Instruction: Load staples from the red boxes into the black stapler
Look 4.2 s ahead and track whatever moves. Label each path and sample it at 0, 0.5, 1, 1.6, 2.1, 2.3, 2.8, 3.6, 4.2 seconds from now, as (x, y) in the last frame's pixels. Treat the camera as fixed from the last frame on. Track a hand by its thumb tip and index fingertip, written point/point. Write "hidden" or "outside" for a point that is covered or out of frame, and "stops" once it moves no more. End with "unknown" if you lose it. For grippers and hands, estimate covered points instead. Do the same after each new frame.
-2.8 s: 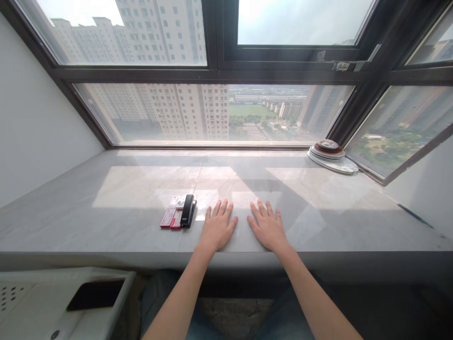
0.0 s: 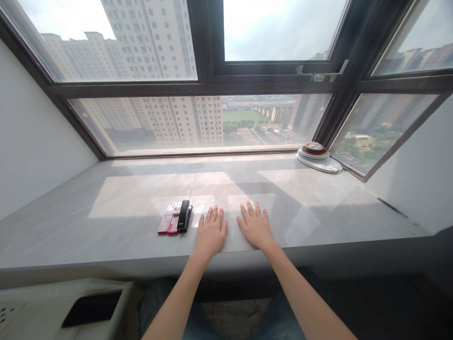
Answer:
black stapler: (185, 215) (185, 215) (185, 210) (228, 207) (239, 205) stops
red staple box: (173, 225) (173, 225) (173, 225) (173, 225) (173, 225) (173, 225) (207, 226) (235, 224) (230, 225)
left hand: (225, 222)/(224, 209) (227, 224)/(225, 210) (229, 230)/(229, 214) (229, 226)/(230, 215) (227, 223)/(225, 210) (220, 222)/(221, 211) (205, 233)/(209, 225) (229, 232)/(230, 218) (226, 231)/(228, 217)
right hand: (241, 220)/(242, 206) (241, 218)/(242, 206) (177, 211)/(187, 200) (223, 208)/(222, 201) (262, 195)/(256, 194) (268, 199)/(262, 199) (242, 226)/(241, 229) (240, 222)/(245, 230) (235, 226)/(235, 228)

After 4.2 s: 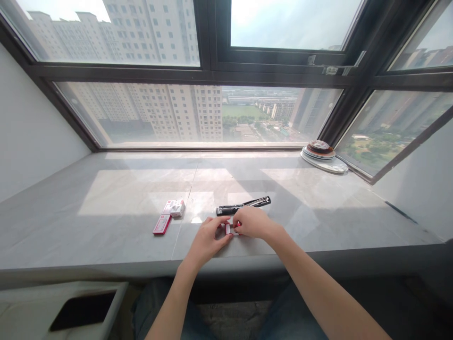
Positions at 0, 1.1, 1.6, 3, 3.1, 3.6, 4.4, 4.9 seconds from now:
black stapler: (243, 206) (243, 206) (246, 215) (242, 217) (239, 217) (233, 218) (254, 219) (248, 221)
red staple box: (234, 228) (239, 230) (241, 233) (241, 233) (241, 233) (241, 233) (223, 228) (241, 234)
left hand: (230, 235)/(231, 220) (225, 221)/(227, 221) (229, 225)/(228, 218) (229, 226)/(228, 220) (229, 225)/(228, 219) (226, 224)/(226, 216) (222, 237)/(228, 217) (232, 233)/(230, 218)
right hand: (238, 229)/(239, 231) (243, 234)/(241, 222) (235, 220)/(232, 220) (256, 207)/(255, 203) (246, 210)/(247, 204) (237, 220)/(236, 218) (255, 211)/(254, 211) (253, 211)/(251, 210)

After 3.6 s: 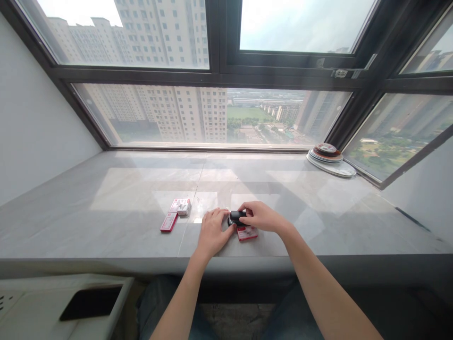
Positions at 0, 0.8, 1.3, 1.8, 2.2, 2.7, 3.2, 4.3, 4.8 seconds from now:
black stapler: (239, 218) (260, 219) (254, 221) stops
red staple box: (247, 233) (231, 227) (250, 233) (250, 233) (250, 233) (250, 233) (250, 233) (250, 233) hidden
red staple box: (168, 222) (168, 222) (168, 222) (190, 231) (237, 225) (247, 229) (247, 229) (247, 229) hidden
red staple box: (175, 206) (175, 206) (175, 206) (175, 206) (175, 206) (175, 206) (176, 223) (245, 226) (244, 226)
small white printed box: (184, 206) (184, 206) (184, 206) (184, 206) (184, 206) (184, 206) (184, 206) (186, 206) (241, 209)
left hand: (232, 224)/(232, 215) (228, 236)/(234, 217) (238, 233)/(237, 217) (196, 239)/(189, 221) (236, 236)/(235, 216) (223, 211)/(224, 201) (178, 230)/(175, 215) (185, 200)/(180, 200) (237, 205)/(238, 210)
right hand: (244, 220)/(242, 218) (261, 212)/(259, 212) (260, 211)/(257, 211) (258, 215)/(259, 212) (257, 215)/(256, 213) (258, 216)/(255, 212) (257, 215)/(255, 212) (251, 239)/(260, 215) (247, 239)/(246, 221)

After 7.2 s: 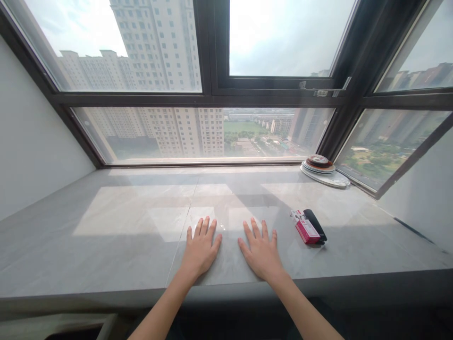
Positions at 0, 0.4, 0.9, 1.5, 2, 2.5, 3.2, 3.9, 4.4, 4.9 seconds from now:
black stapler: (316, 226) (316, 226) (316, 226) (316, 226) (316, 226) (316, 226) (316, 226) (316, 226) (303, 226) (242, 231)
red staple box: (308, 231) (308, 231) (308, 231) (308, 231) (308, 231) (308, 231) (308, 231) (308, 231) (293, 230) (224, 233)
small white printed box: (298, 216) (298, 216) (298, 216) (298, 216) (298, 216) (298, 216) (298, 216) (298, 216) (287, 215) (222, 220)
left hand: (219, 236)/(217, 221) (223, 226)/(219, 213) (223, 223)/(219, 210) unknown

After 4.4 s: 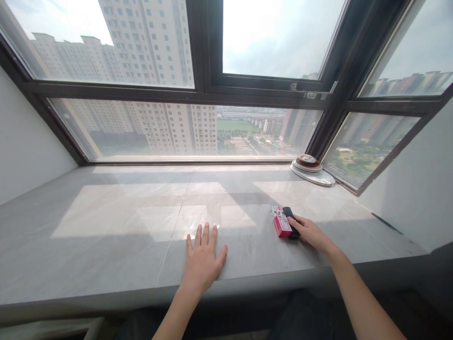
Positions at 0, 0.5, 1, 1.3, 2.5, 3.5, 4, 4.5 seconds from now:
black stapler: (292, 222) (234, 229) (251, 232) (251, 233) (246, 232) (244, 235) stops
red staple box: hidden hidden (207, 242) (207, 242) (230, 253) (232, 254) (236, 253) (239, 254)
red staple box: (282, 226) (217, 230) (194, 224) (177, 231) (171, 242) stops
small white printed box: (277, 212) (214, 216) stops
left hand: (224, 247)/(218, 227) (225, 228)/(211, 217) (200, 223)/(196, 223) (185, 227)/(178, 231) (229, 263)/(229, 243) (224, 264)/(223, 254) stops
right hand: (288, 219)/(285, 223) (234, 225)/(235, 234) (251, 227)/(250, 233) (251, 227)/(251, 227) (250, 232)/(243, 223) (250, 240)/(251, 250) (246, 246)/(249, 254) (252, 243)/(255, 248)

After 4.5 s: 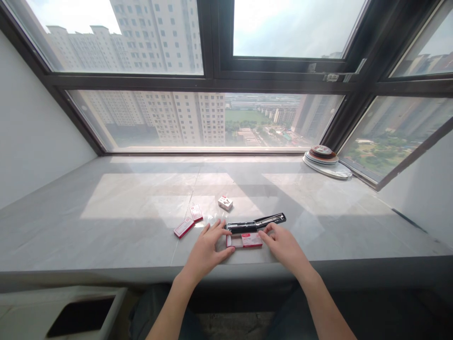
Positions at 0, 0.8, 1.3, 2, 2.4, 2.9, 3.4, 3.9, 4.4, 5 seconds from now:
black stapler: (255, 224) (258, 224) (255, 225) (257, 225) (240, 223) (244, 219) (246, 220) (249, 215) (234, 213) (198, 222)
red staple box: (248, 241) (245, 241) (243, 241) (247, 239) (247, 239) (240, 240) (194, 233) (210, 223) (219, 224) hidden
small white printed box: (225, 203) (225, 203) (225, 203) (225, 203) (225, 203) (225, 203) (225, 203) (225, 203) (219, 209) (189, 212)
left hand: (232, 248)/(232, 238) (232, 248)/(233, 231) (225, 238)/(222, 238) (239, 236)/(238, 236) (239, 237)/(236, 239) (241, 243)/(238, 242) (199, 231)/(192, 233) (213, 220)/(203, 213) (225, 221)/(218, 206) (190, 223)/(194, 213)
right hand: (261, 232)/(264, 237) (227, 231)/(227, 234) (255, 233)/(259, 241) (276, 226)/(278, 218) (238, 225)/(242, 220) (243, 219)/(246, 216) (246, 218)/(250, 216) (249, 214)/(252, 212) (229, 208)/(234, 207) (198, 221)/(200, 222)

